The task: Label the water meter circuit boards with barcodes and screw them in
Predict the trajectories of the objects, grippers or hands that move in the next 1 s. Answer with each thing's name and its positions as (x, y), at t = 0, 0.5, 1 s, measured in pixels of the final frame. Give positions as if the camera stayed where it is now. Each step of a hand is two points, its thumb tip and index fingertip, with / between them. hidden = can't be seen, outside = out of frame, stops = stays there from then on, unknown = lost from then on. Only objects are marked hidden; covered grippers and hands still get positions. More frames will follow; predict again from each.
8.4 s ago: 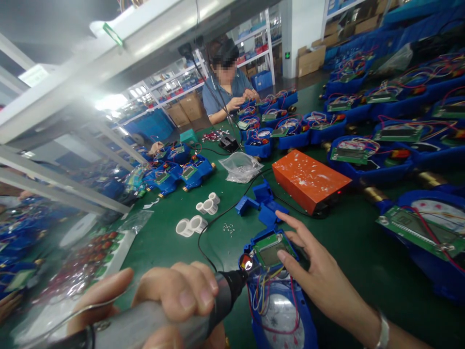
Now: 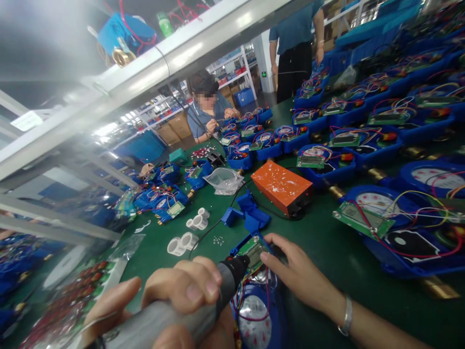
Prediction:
silver and black electric screwdriver: (174, 315) (170, 306) hidden
left hand: (171, 334)/(129, 297) (186, 300)/(151, 272) unknown

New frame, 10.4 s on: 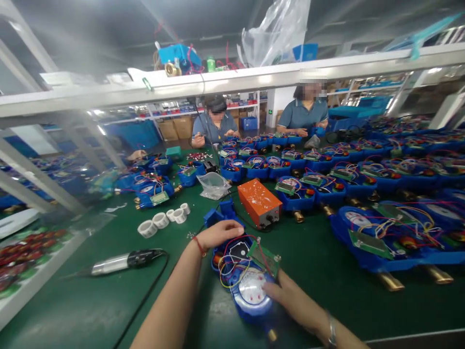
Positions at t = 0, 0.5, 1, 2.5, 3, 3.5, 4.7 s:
blue water meter: (244, 273) (238, 281) stops
green circuit board with display: (264, 258) (259, 273) (225, 256) (232, 251) (233, 251) (234, 251) (237, 253)
left hand: (241, 228)/(239, 227) (254, 300)/(248, 278) (215, 258)/(205, 253) unknown
right hand: (264, 282)/(255, 251) (274, 303)/(269, 276) (243, 261)/(240, 244) (241, 275)/(237, 246) unknown

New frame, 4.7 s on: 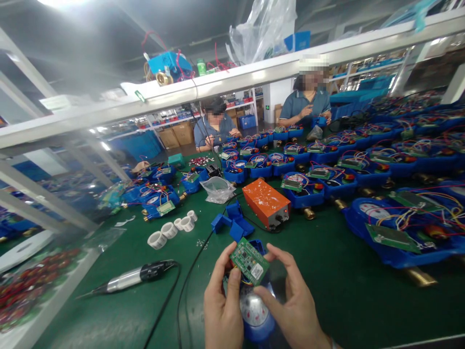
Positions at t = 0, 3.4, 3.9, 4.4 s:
green circuit board with display: (249, 262) (273, 297) stops
white barcode label roll: (179, 224) (176, 225) (157, 251) outside
left hand: (237, 267)/(232, 246) (179, 222)/(175, 218) (158, 255)/(157, 253) unknown

